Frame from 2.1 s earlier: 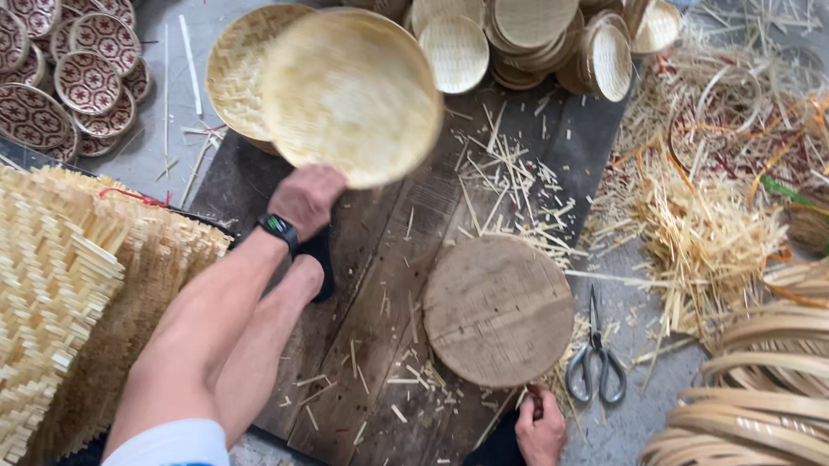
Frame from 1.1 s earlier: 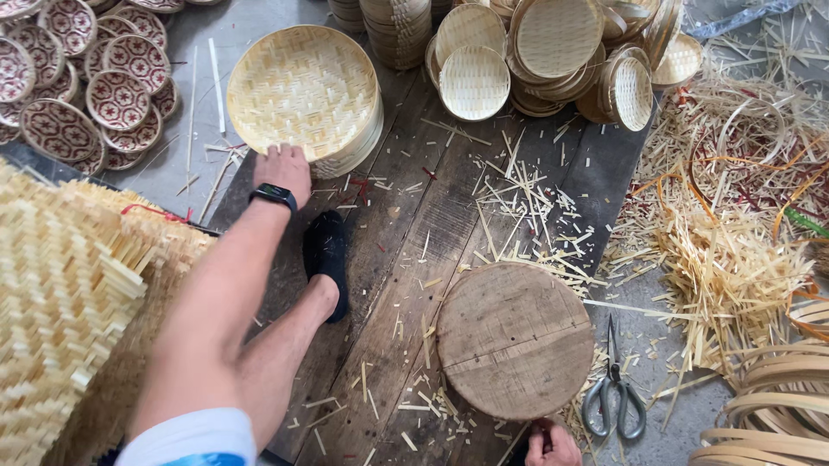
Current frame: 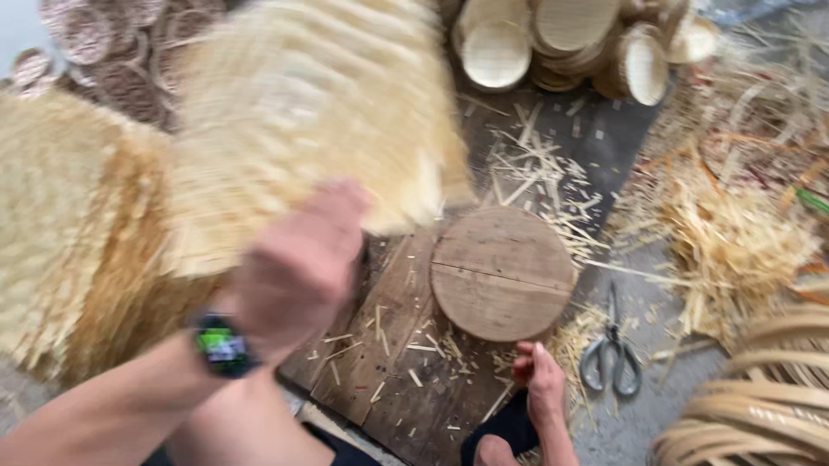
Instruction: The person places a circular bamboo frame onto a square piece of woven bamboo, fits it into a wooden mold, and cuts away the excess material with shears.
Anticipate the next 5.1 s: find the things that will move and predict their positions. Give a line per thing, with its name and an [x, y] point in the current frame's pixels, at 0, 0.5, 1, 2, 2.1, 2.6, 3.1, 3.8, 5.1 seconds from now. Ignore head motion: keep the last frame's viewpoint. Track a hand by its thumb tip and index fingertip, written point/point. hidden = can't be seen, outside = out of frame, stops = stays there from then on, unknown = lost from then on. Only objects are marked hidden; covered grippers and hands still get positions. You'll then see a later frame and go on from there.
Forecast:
woven bamboo mat: [311, 129] [505, 268] [502, 270] [505, 269] [504, 270] [525, 269] stops
circular bamboo hoop: hidden hidden hidden hidden hidden hidden outside [592, 247] [547, 256]
left hand: [353, 223]/[353, 198] [476, 280]/[469, 243] [438, 253]/[425, 242] [440, 259]/[428, 244] [438, 260]/[427, 243] [476, 271]/[479, 218] [492, 314]/[513, 249] [479, 192]/[499, 197] [452, 224]/[457, 251]
right hand: [539, 348]/[519, 347] [559, 323]/[561, 321] [502, 302]/[526, 271] [489, 307]/[506, 276] [489, 306]/[506, 275] outside outside [609, 381]/[616, 354] [662, 291]/[629, 290]

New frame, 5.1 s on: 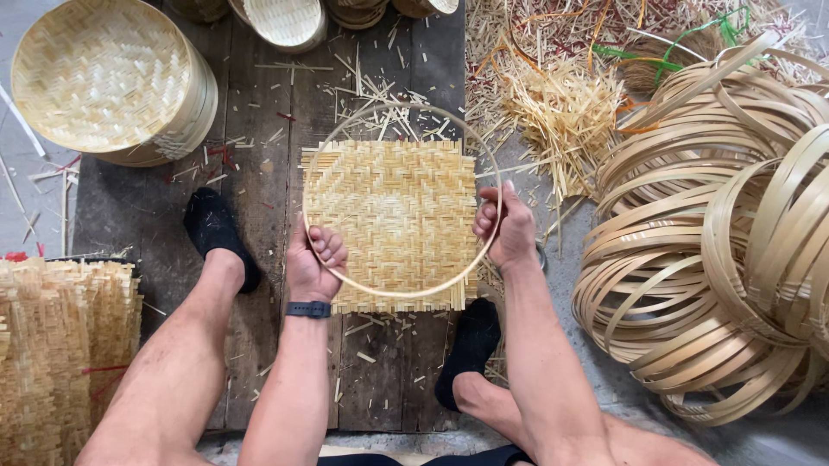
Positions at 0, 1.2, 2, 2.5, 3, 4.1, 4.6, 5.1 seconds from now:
woven bamboo mat: [390, 224] [390, 224] [390, 224] [390, 224] [390, 224] [375, 202] [377, 220] [378, 231]
circular bamboo hoop: [402, 199] [389, 233] [390, 231] [389, 231] [389, 226] [379, 221] [380, 233] [380, 240]
left hand: [296, 214]/[314, 239] [320, 240]/[311, 235] [319, 243]/[310, 239] [321, 243]/[310, 239] [376, 173]/[363, 149] [384, 157]/[385, 156] [385, 153]/[375, 168] [385, 157]/[373, 172]
right hand: [509, 182]/[484, 195] [460, 226]/[465, 218] [460, 220]/[466, 216] [461, 222]/[467, 219] [366, 286]/[376, 237] [384, 175]/[391, 150] [418, 158]/[422, 168] [423, 158]/[428, 173]

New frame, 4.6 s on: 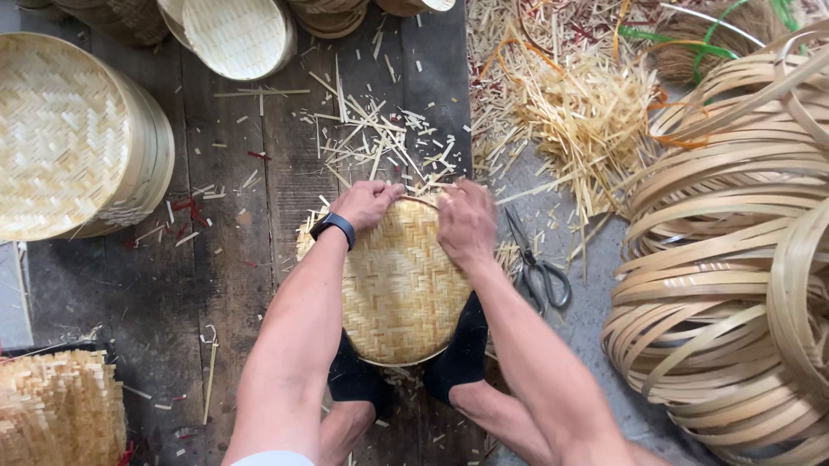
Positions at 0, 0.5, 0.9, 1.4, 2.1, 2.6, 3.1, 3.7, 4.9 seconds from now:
woven bamboo mat: [399, 278] [399, 283] [407, 289] [409, 291] [417, 294] [417, 294] [397, 289] [419, 309] [408, 311]
circular bamboo hoop: [402, 281] [401, 286] [410, 292] [411, 292] [417, 297] [417, 297] [397, 291] [419, 310] [408, 312]
metal shears: [534, 263] [534, 263] [534, 263] [534, 263] [534, 263] [534, 263] [534, 263] [534, 263] [498, 303]
left hand: [403, 189]/[392, 202] [404, 191]/[389, 204] [341, 222]/[342, 232] [333, 234]/[338, 255] [314, 239]/[308, 240] [312, 315]/[304, 314] [293, 273]/[313, 268] [348, 292]/[310, 283] [450, 307]/[415, 267]
right hand: [444, 199]/[447, 202] [449, 196]/[453, 204] [358, 208]/[380, 213] [352, 211]/[383, 216] [460, 258]/[464, 240] [575, 369]/[574, 352] [493, 247]/[468, 261] [509, 289]/[512, 276] [502, 318]/[525, 313]

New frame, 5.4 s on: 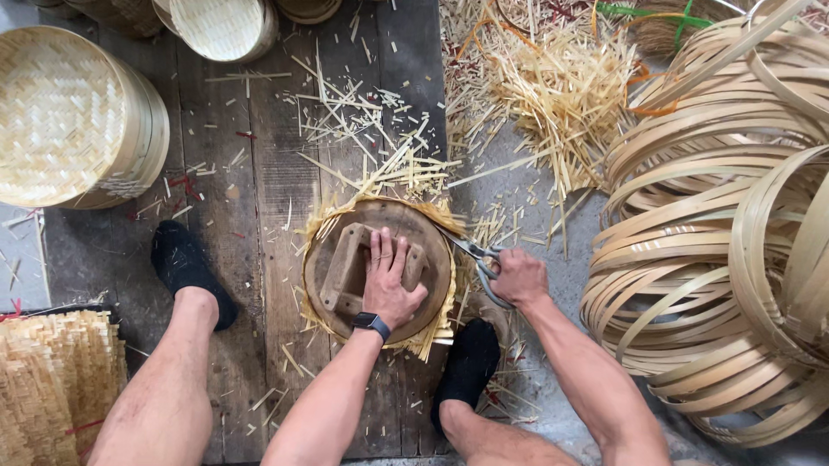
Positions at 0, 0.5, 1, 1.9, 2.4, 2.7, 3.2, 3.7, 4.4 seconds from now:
metal shears: [483, 259] [480, 253] [488, 250] [457, 243] [464, 238] [458, 235] [460, 243] [465, 243] [453, 237]
left hand: [421, 281]/[401, 233] [413, 302]/[413, 250] [423, 285]/[377, 248] [426, 304]/[391, 249] [418, 318]/[401, 256] [406, 330]/[405, 266] [427, 267]/[363, 237] [425, 288]/[384, 231] [420, 301]/[398, 236]
right hand: [490, 261]/[503, 260] [482, 260]/[503, 256] [498, 267]/[513, 254] [471, 250]/[483, 243] [483, 243]/[491, 245] [467, 246]/[487, 237] [490, 250]/[490, 246] [483, 250]/[493, 245] [467, 247]/[480, 237]

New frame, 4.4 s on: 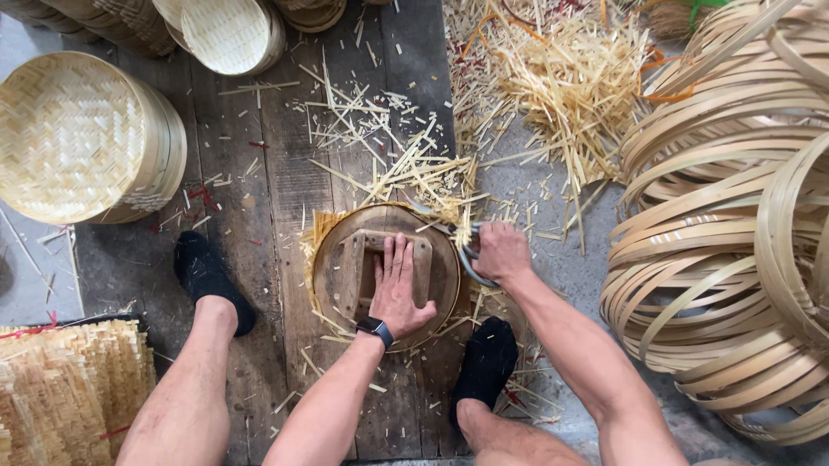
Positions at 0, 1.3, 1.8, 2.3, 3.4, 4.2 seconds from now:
woven bamboo mat: [385, 276] [378, 260] [385, 263] [385, 268] hidden hidden
metal shears: [464, 238] [466, 239] [471, 236] [463, 236] [456, 227] [530, 225]
left hand: [432, 303]/[408, 239] [434, 284]/[394, 244] [431, 301]/[403, 247] [416, 315]/[408, 258] [385, 332]/[413, 283] [441, 215]/[429, 212]
right hand: [479, 248]/[491, 237] [477, 252]/[497, 236] [477, 239]/[497, 234] [466, 243]/[493, 231] [466, 240]/[490, 229] [461, 270]/[469, 269]

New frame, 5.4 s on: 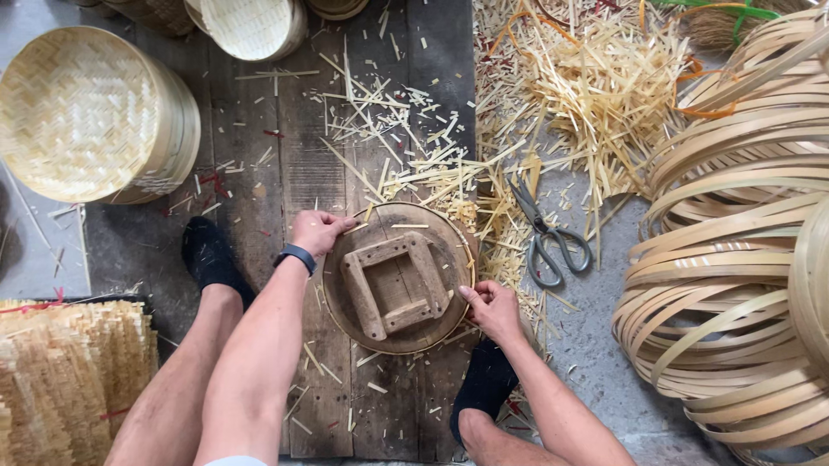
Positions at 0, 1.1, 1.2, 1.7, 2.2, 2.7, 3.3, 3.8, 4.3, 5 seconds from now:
woven bamboo mat: hidden hidden hidden hidden [471, 279] [337, 230] [407, 250] [410, 218] [25, 106] [12, 126]
circular bamboo hoop: [398, 278] [408, 263] [407, 263] [398, 263] [476, 282] [337, 230] [407, 250] [410, 218] [25, 106] [12, 126]
round wooden mold: [398, 280] [408, 261] [408, 261] [408, 256] [445, 276] [480, 294] hidden hidden [421, 254] [421, 254]
left hand: [352, 222]/[342, 227] [386, 329]/[377, 331] [387, 328]/[382, 329] [370, 295]/[342, 288] [516, 359]/[486, 289] [249, 230]/[245, 212] [330, 201]/[324, 194] [445, 322]/[447, 284] [123, 200]/[120, 178] [121, 211]/[112, 194]
right hand: [463, 290]/[472, 294] [473, 291]/[475, 295] [473, 293]/[475, 297] [388, 272]/[404, 245] [544, 274]/[505, 248] [541, 289]/[497, 265] [493, 314]/[482, 319] [476, 334]/[484, 345] [472, 338]/[480, 345] [461, 338]/[468, 341]

